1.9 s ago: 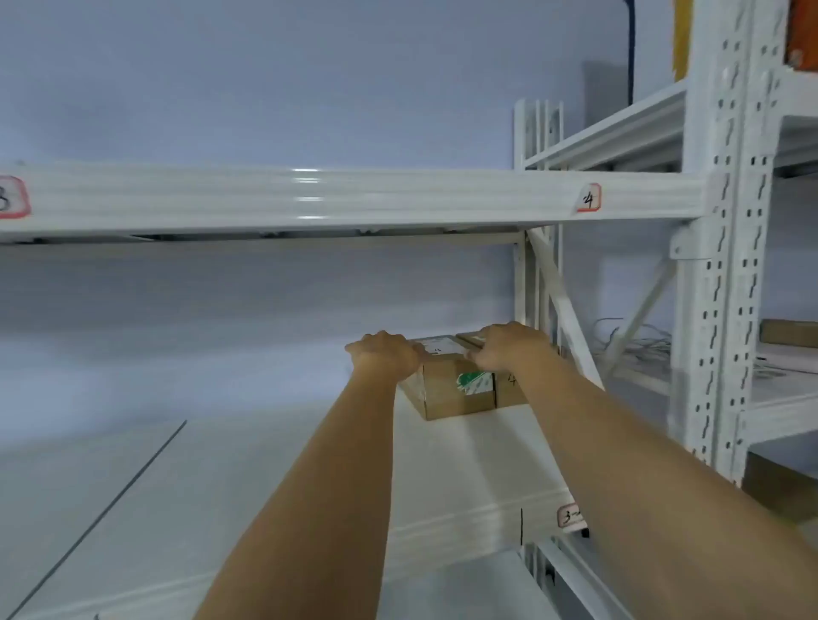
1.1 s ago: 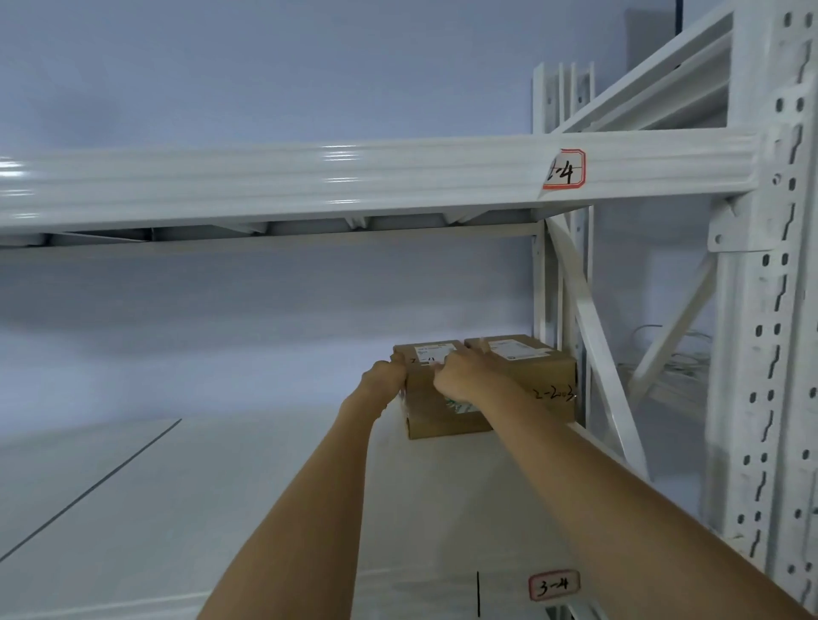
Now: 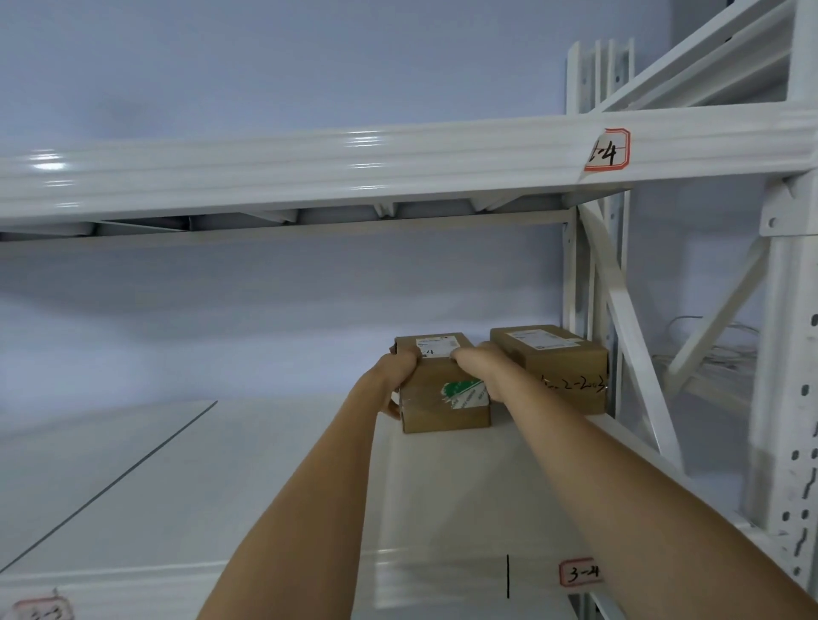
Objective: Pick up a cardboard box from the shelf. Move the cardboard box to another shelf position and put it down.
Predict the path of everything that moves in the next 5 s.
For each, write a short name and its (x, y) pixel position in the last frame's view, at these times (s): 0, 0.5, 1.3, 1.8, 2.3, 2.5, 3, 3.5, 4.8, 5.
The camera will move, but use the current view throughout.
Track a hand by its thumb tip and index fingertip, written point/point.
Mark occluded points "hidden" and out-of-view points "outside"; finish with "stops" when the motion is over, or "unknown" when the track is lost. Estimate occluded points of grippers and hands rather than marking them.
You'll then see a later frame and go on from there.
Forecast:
cardboard box with green tape, marked 2-4: (442, 382) (450, 347) (448, 360) (445, 366) (445, 367) (446, 366) (429, 345) (223, 392) outside outside
left hand: (416, 355)/(424, 374) (424, 338)/(401, 338) (429, 368)/(392, 344) (430, 382)/(414, 370) (427, 383)/(412, 373) (427, 381)/(411, 373) (410, 367)/(391, 354) (175, 429)/(196, 401) outside outside
right hand: (454, 355)/(467, 358) (465, 327)/(465, 341) (463, 375)/(464, 358) (460, 386)/(461, 369) (461, 383)/(466, 367) (461, 378)/(467, 367) (447, 359)/(445, 345) (243, 412)/(258, 389) outside outside

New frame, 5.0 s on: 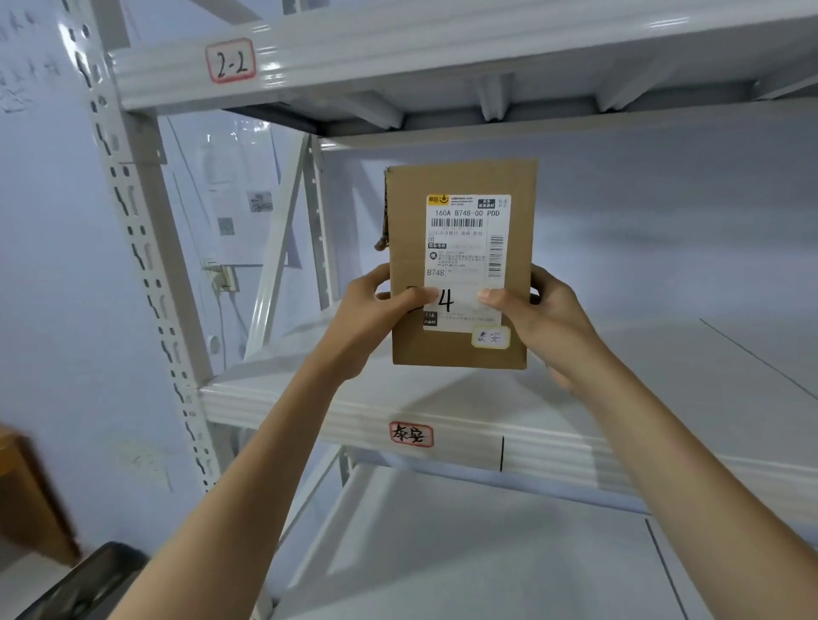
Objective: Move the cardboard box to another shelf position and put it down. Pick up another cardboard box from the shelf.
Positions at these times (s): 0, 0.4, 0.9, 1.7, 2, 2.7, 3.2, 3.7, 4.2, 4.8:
cardboard box with green tape, marked 2-4: (461, 265) (430, 293) (421, 314) (426, 315) (415, 315) stops
left hand: (432, 294)/(427, 271) (390, 320)/(392, 281) (388, 342)/(380, 293) (396, 346)/(388, 301) (371, 348)/(339, 307) outside/(731, 492) outside outside outside outside
right hand: (481, 290)/(489, 268) (446, 325)/(466, 288) (444, 350)/(449, 315) (443, 352)/(449, 318) (437, 353)/(517, 311) outside outside outside outside outside

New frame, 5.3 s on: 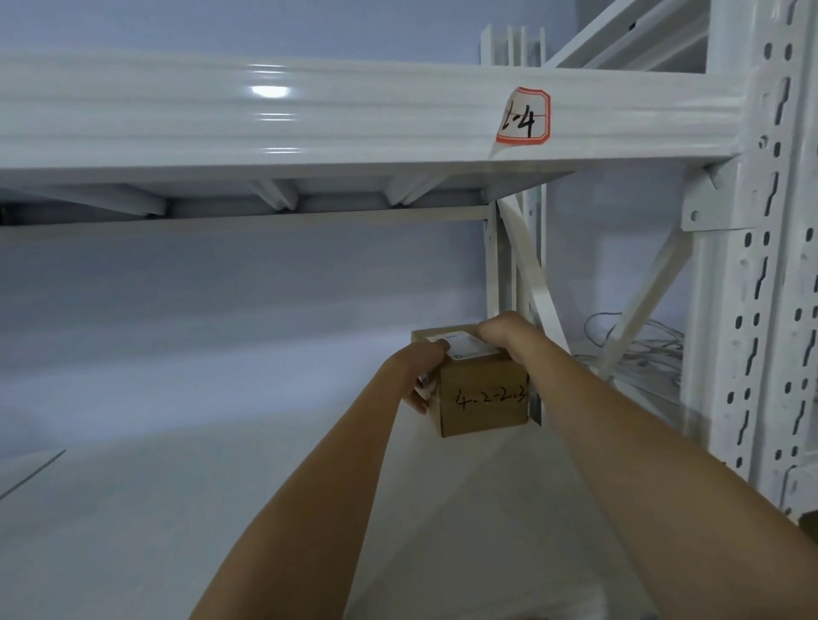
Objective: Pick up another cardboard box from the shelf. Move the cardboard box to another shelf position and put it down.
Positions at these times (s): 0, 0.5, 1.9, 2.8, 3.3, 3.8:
cardboard box marked 4-2-2-3: (470, 381) (427, 341) (394, 362) (225, 390) outside outside
left hand: (445, 346)/(431, 366) (388, 321)/(376, 339) (366, 363)/(338, 345) outside outside outside
right hand: (480, 332)/(492, 335) (445, 297)/(431, 316) (406, 356)/(407, 342) (99, 449)/(154, 404) outside outside

